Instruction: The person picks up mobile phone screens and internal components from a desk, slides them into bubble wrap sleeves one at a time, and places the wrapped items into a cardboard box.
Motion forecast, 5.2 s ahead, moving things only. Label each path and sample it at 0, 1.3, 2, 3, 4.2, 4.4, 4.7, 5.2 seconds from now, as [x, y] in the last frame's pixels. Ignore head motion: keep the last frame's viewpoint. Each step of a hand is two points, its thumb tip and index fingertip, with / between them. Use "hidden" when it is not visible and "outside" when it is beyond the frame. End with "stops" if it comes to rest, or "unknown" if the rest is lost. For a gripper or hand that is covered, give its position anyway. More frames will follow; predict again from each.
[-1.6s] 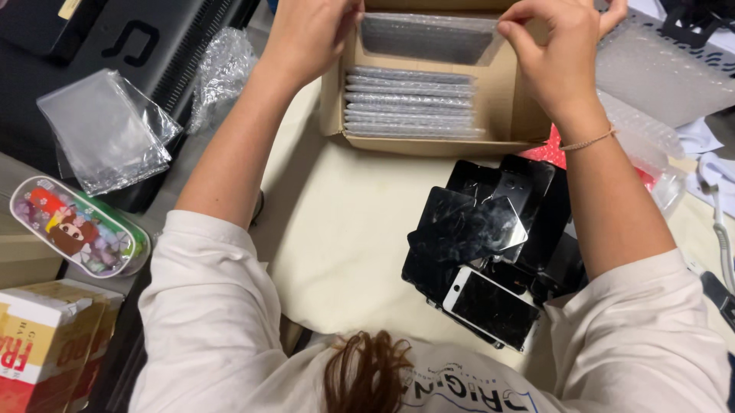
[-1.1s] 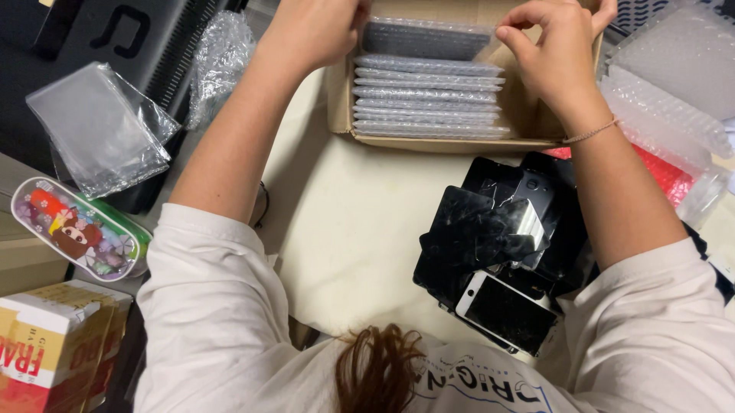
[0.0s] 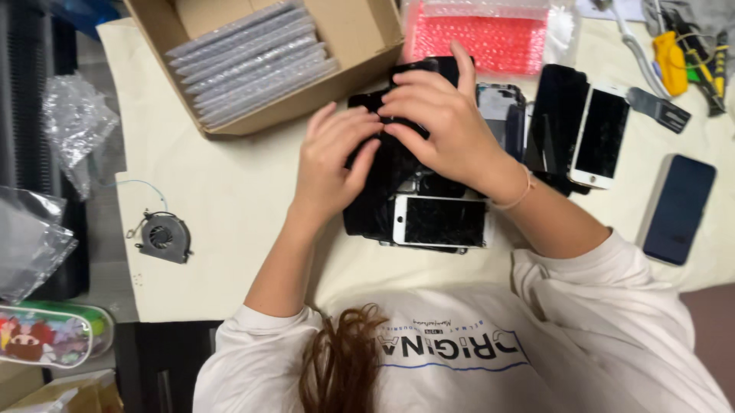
clear bubble wrap sleeve: [482, 6] outside [548, 180] [452, 255] [470, 244] [473, 246] [472, 244] [479, 253]
white-framed phone screen with metal back: [601, 134] [601, 134] [601, 134] [601, 134] [603, 142] [608, 143] [628, 151] [639, 153]
left hand: [375, 140]/[382, 130] outside [435, 177]/[422, 165] [437, 249]/[460, 200] [463, 238]/[466, 188] [471, 239]/[467, 189] [465, 242]/[468, 189] [483, 247]/[470, 194]
right hand: [384, 124]/[384, 110] outside [563, 180]/[571, 163] [516, 251]/[506, 235] [582, 183]/[624, 184] [596, 182]/[619, 198] [638, 179]/[622, 208] [654, 183]/[644, 187]

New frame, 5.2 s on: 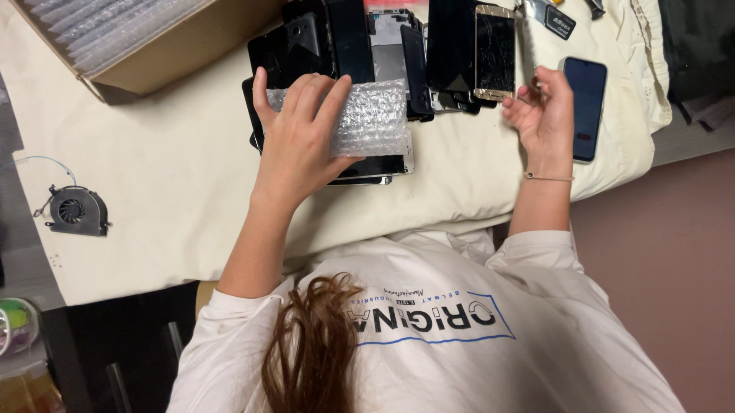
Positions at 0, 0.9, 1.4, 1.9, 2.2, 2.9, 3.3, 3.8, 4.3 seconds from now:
clear bubble wrap sleeve: [339, 118] [334, 121] [325, 118] [296, 95] [322, 84] [323, 58] [349, 47] [338, 50] [356, 54]
white-framed phone screen with metal back: [526, 48] [518, 35] [486, 56] [458, 87] [442, 88] [425, 44] [477, 20] [483, 33] [470, 49]
left hand: [376, 144]/[344, 83] [359, 164]/[339, 80] [355, 164]/[325, 74] [273, 172]/[325, 69] [295, 124]/[353, 56] [309, 88]/[344, 42] [356, 115]/[333, 18] [365, 107]/outside [374, 115]/[372, 1]
right hand: [539, 71]/[536, 80] [547, 65]/[560, 53] [531, 71]/[536, 68] [509, 105]/[518, 105] [487, 105]/[495, 108] [494, 73]/[481, 21] [528, 51]/[535, 6] [529, 57]/[532, 19] [526, 64]/[524, 25]

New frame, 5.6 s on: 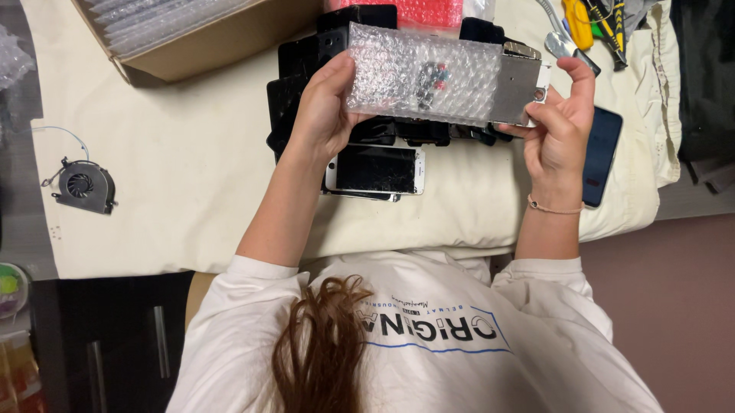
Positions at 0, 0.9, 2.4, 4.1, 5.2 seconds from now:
clear bubble wrap sleeve: [424, 75] [435, 76] [427, 71] outside outside
white-framed phone screen with metal back: [480, 87] [466, 86] [427, 72] outside outside
left hand: [353, 62]/[373, 47] [360, 66]/[379, 48] [355, 63]/[369, 39] outside outside
right hand: [528, 107]/[560, 65] [530, 93]/[537, 67] [491, 127]/[500, 95] outside outside

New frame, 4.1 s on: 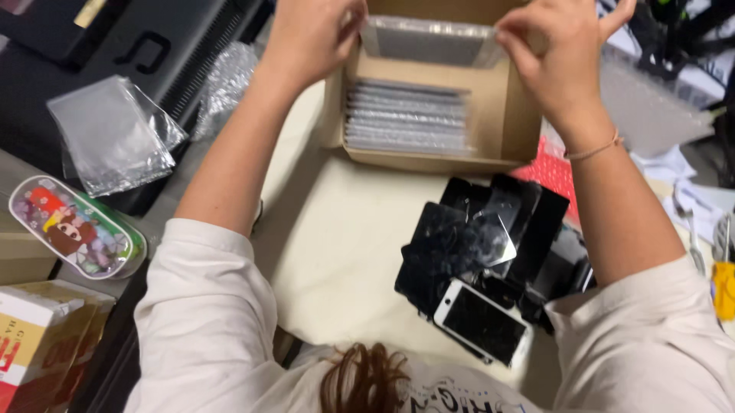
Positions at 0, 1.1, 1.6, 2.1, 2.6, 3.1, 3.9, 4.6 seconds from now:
clear bubble wrap sleeve: [428, 41] [409, 81] [427, 80] [427, 80] [427, 80] [427, 80] hidden hidden
white-framed phone screen with metal back: [428, 42] [409, 82] [427, 80] [427, 80] [427, 80] [427, 80] hidden hidden
clear bubble wrap sleeve: hidden hidden hidden [597, 155] [597, 155] [602, 155] [555, 290] [496, 327]
left hand: [353, 29]/[355, 29] [348, 69]/[346, 76] [385, 95]/[388, 97] [558, 286]/[559, 285] [581, 162]/[576, 119] [582, 158]/[569, 121] [489, 289]/[479, 265] [487, 378]/[563, 350]
right hand: [488, 39]/[492, 42] [458, 91]/[462, 92] [516, 128]/[508, 122] [567, 289]/[567, 279] [648, 209]/[660, 193] [639, 191]/[646, 182] [622, 369]/[627, 346] outside/[577, 362]

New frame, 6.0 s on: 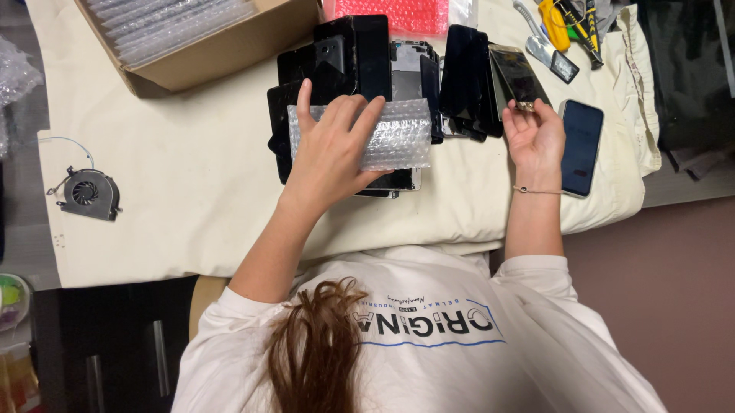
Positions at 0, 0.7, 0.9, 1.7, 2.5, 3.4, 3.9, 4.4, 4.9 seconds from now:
clear bubble wrap sleeve: [361, 137] [365, 137] [366, 140] [362, 139] [364, 141] [339, 117] [341, 115] [352, 118] [377, 127]
cracked gold-framed phone screen: [518, 76] [521, 72] [516, 64] [512, 62] [511, 58] [484, 125] [486, 119] [470, 131] [424, 133]
left hand: [396, 165]/[382, 101] [399, 168]/[386, 105] [399, 169]/[387, 108] [391, 172]/[382, 105] [392, 176]/[383, 109] [360, 157]/[363, 77] [361, 160]/[364, 72] [385, 177]/[375, 69] [401, 182]/[404, 83]
right hand: [536, 99]/[534, 105] [553, 97]/[545, 102] [557, 86]/[543, 86] [529, 84]/[541, 93] [522, 90]/[541, 64] [547, 136]/[531, 142] [544, 153]/[524, 152] [531, 155]/[510, 156] [491, 150]/[473, 156]

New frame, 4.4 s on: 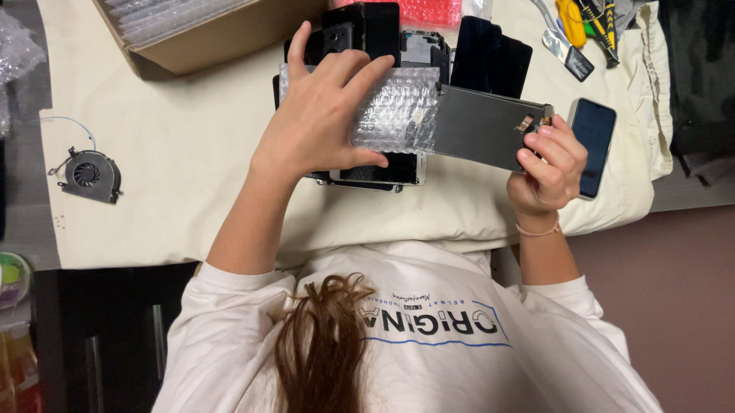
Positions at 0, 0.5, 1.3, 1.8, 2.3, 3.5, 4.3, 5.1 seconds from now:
clear bubble wrap sleeve: [359, 109] [386, 119] [386, 117] [392, 119] [395, 127] [378, 113] [426, 127] [271, 4]
cracked gold-framed phone screen: [480, 126] [434, 128] [415, 121] [403, 121] [397, 127] [380, 113] [426, 127] [271, 4]
left hand: [392, 171]/[386, 59] [408, 176]/[415, 74] [409, 163]/[414, 75] [415, 172]/[420, 75] [414, 177]/[427, 80] [407, 161]/[408, 65] [372, 120]/[381, 108] [161, 3]/[157, 8]
right hand: [543, 153]/[521, 154] [501, 147]/[483, 152] [490, 128]/[486, 121] [477, 124]/[472, 117] [451, 129]/[446, 119] [440, 143]/[437, 144] [487, 112]/[493, 121] outside

